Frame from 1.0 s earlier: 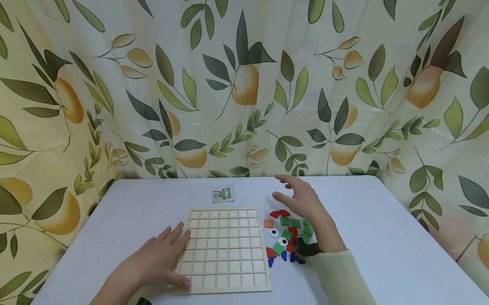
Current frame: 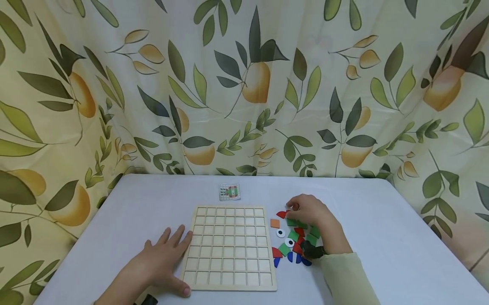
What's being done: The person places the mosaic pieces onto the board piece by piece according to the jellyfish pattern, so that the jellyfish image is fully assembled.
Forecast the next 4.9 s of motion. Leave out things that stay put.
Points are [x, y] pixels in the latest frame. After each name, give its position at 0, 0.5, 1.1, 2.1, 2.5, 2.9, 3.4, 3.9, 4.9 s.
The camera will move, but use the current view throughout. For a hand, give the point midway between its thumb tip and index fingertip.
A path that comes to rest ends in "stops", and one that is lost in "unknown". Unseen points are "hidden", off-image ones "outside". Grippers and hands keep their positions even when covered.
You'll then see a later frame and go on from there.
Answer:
red quarter-circle tile: [290, 209] [289, 209] [290, 208] [265, 201] [253, 209] [248, 219] stops
right hand: [294, 212] [294, 214] [297, 213] [273, 199] [261, 207] [257, 216] [257, 219] [257, 224] [276, 202]

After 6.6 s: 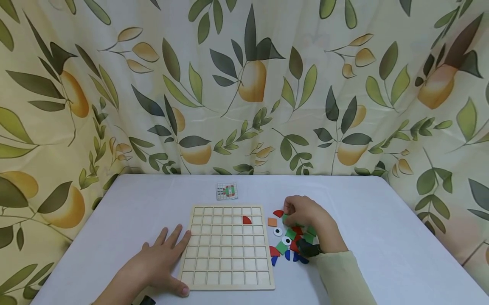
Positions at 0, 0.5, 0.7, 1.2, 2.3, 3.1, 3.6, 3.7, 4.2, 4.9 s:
green square tile: [286, 219] [278, 207] [274, 204] [266, 200] [241, 211] [236, 219] stops
right hand: [293, 219] [286, 206] [282, 203] [274, 197] [250, 209] [246, 215] [245, 217] [245, 217] [261, 208] [298, 210]

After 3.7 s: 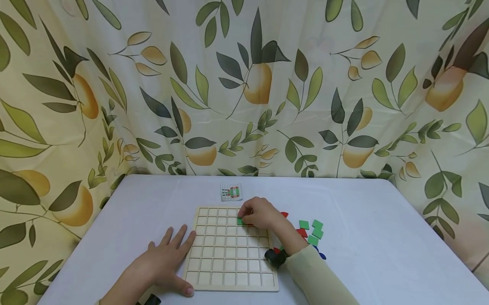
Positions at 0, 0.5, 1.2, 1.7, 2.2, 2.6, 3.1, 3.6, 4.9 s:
green square tile: [304, 225] [304, 225] [304, 225] [304, 225] [304, 224] [305, 223] [303, 222] [299, 219] [270, 215]
right hand: [249, 218] [266, 210] [302, 212] [305, 221] [308, 223] [308, 223] [307, 221] [305, 214] [278, 209]

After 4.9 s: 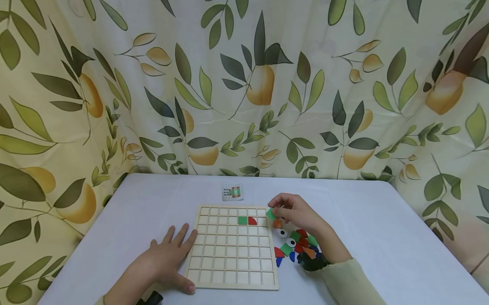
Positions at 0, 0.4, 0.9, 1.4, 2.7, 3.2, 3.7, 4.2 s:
green square tile: [271, 214] [259, 212] [244, 213] [236, 216] [230, 220] stops
right hand: [279, 209] [267, 206] [253, 208] [244, 212] [238, 219] [253, 218] [278, 214] [295, 213]

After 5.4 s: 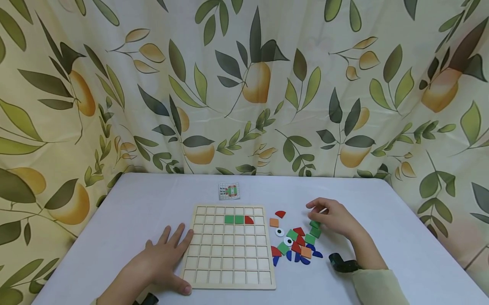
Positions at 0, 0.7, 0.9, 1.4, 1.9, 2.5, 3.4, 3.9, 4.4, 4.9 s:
green square tile: [315, 224] [314, 222] [314, 222] [314, 222] [313, 222] [312, 222] [306, 221] [299, 221] [291, 221] [280, 214]
right hand: [315, 211] [319, 220] [320, 221] [321, 223] [320, 223] [318, 222] [313, 217] [306, 217] [298, 217] [288, 211]

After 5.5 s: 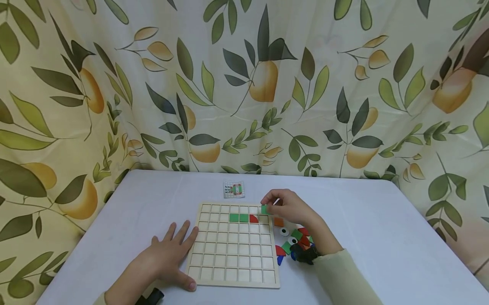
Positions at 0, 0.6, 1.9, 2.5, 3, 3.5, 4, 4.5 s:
green square tile: [264, 209] [246, 211] [224, 217] stops
right hand: [273, 207] [255, 208] [234, 214] [233, 215] [240, 210] [268, 206] [291, 202] [291, 212]

